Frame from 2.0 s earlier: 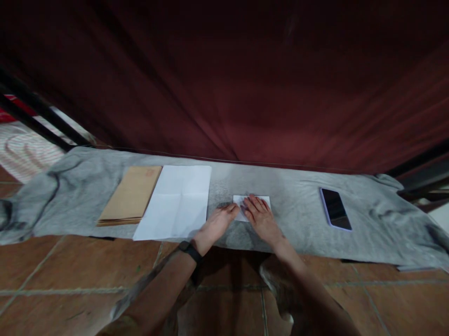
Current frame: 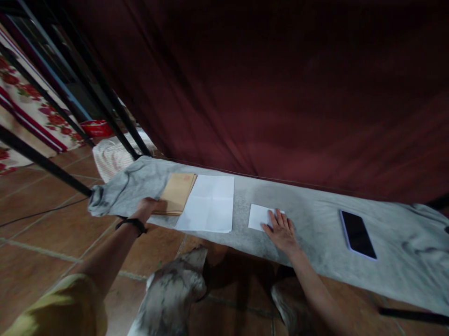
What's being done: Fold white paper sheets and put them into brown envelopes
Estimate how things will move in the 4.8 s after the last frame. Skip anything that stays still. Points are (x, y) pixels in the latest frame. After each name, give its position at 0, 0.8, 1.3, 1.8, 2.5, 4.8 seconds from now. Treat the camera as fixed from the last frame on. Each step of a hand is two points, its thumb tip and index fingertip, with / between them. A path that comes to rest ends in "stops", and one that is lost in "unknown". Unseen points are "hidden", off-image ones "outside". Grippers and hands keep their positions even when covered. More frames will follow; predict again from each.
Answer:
brown envelope: hidden hidden hidden hidden (226, 195) (243, 207)
right hand: (265, 226)/(271, 213) (264, 226)/(271, 212) (264, 226)/(271, 213) (265, 226)/(271, 212) (265, 223)/(271, 212) (266, 212)/(265, 207)

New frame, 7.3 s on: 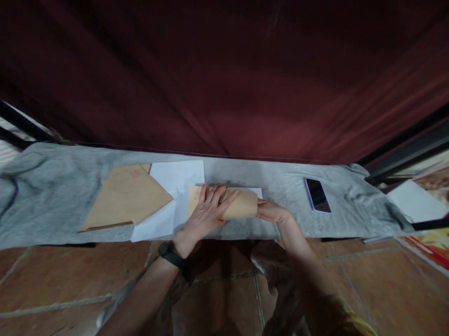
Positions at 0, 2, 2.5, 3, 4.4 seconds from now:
brown envelope: (224, 203) (228, 210) (231, 211) (227, 207) (218, 195)
left hand: (223, 216)/(235, 191) (226, 227)/(243, 202) (223, 226)/(237, 199) (220, 221)/(232, 194) (211, 212)/(215, 182)

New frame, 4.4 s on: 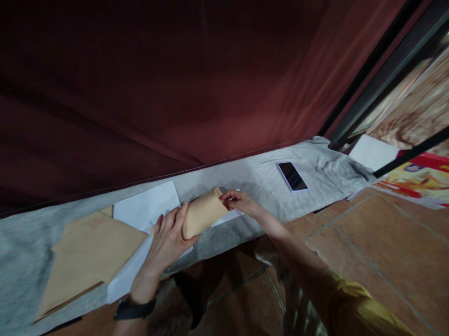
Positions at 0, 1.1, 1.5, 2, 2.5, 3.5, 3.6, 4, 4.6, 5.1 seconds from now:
folded white paper: (227, 217) (228, 207) (241, 180) (235, 193) (236, 196) (238, 195) (243, 198) (244, 197) (245, 196) (239, 199)
brown envelope: (194, 215) (190, 214) (190, 214) (191, 214) (194, 214) (205, 213) (206, 211) (212, 211) (208, 204) (212, 184)
left hand: (194, 234)/(186, 203) (189, 231)/(180, 202) (189, 232)/(179, 202) (191, 232)/(182, 201) (194, 230)/(186, 201) (204, 230)/(198, 200) (205, 231)/(199, 200) (209, 231)/(204, 199) (210, 227)/(204, 196) (210, 204)/(204, 201)
right hand: (226, 206)/(222, 201) (236, 202)/(240, 198) (250, 180)/(252, 178) (244, 186)/(246, 185) (241, 193)/(240, 193) (227, 196)/(228, 202) (230, 193)/(230, 199) (226, 197)/(227, 203) (229, 199)/(230, 189) (236, 191)/(245, 184)

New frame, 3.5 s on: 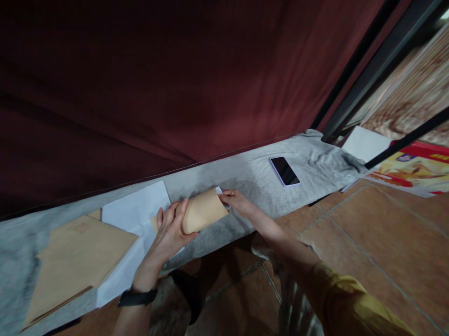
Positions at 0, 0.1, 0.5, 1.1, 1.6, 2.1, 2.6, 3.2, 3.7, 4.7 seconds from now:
folded white paper: (220, 194) (226, 197) (226, 197) (227, 196) (222, 198) (218, 201) (211, 210) (210, 208) (207, 209) hidden
brown envelope: (194, 213) (195, 211) (201, 210) (197, 204) (200, 183) (192, 191) (192, 195) (191, 194) (191, 192) (190, 187)
left hand: (194, 230)/(186, 200) (195, 231)/(187, 200) (199, 231)/(192, 199) (200, 226)/(192, 196) (197, 204)/(192, 201) (203, 205)/(199, 208) (199, 209)/(195, 211) (206, 216)/(173, 202) (203, 215)/(186, 202) (188, 208)/(186, 204)
right hand: (215, 195)/(217, 201) (218, 192)/(219, 197) (215, 196)/(216, 202) (218, 198)/(219, 187) (225, 189)/(235, 181) (218, 199)/(223, 189) (219, 202)/(223, 191) (213, 207)/(213, 194) (214, 207)/(213, 197) (212, 206)/(213, 191)

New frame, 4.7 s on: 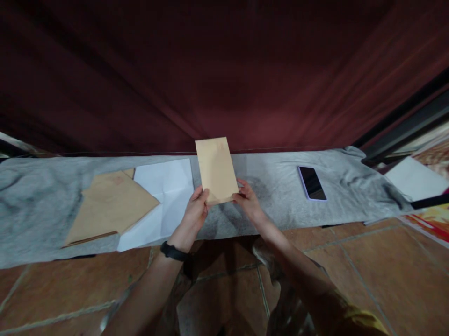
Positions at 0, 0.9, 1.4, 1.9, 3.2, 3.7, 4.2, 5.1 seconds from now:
brown envelope: (217, 171) (225, 179) (224, 179) (224, 180) (224, 172) (223, 178) (225, 182) (223, 183)
left hand: (211, 190)/(209, 186) (225, 206)/(206, 182) (224, 205)/(215, 183) (222, 206)/(213, 184) (216, 195)/(215, 188) (222, 200)/(220, 191) (226, 207)/(216, 185) (221, 202)/(218, 196)
right hand: (233, 196)/(236, 182) (235, 194)/(232, 188) (230, 204)/(232, 183) (232, 204)/(232, 184) (239, 197)/(235, 188) (237, 198)/(234, 192) (235, 199)/(231, 194) (235, 205)/(233, 194)

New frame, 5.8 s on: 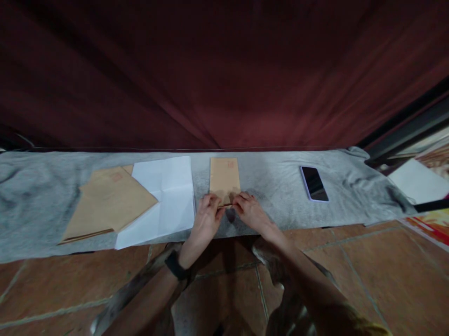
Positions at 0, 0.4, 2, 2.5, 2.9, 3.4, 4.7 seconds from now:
left hand: (221, 208)/(222, 203) (217, 206)/(214, 191) (219, 206)/(211, 193) (240, 228)/(239, 208) (231, 228)/(232, 207) (228, 228)/(224, 206) (228, 228)/(226, 208)
right hand: (235, 205)/(232, 208) (236, 205)/(239, 195) (242, 202)/(244, 200) (235, 205)/(237, 196) (221, 226)/(223, 206) (231, 228)/(238, 206) (231, 227)/(236, 206)

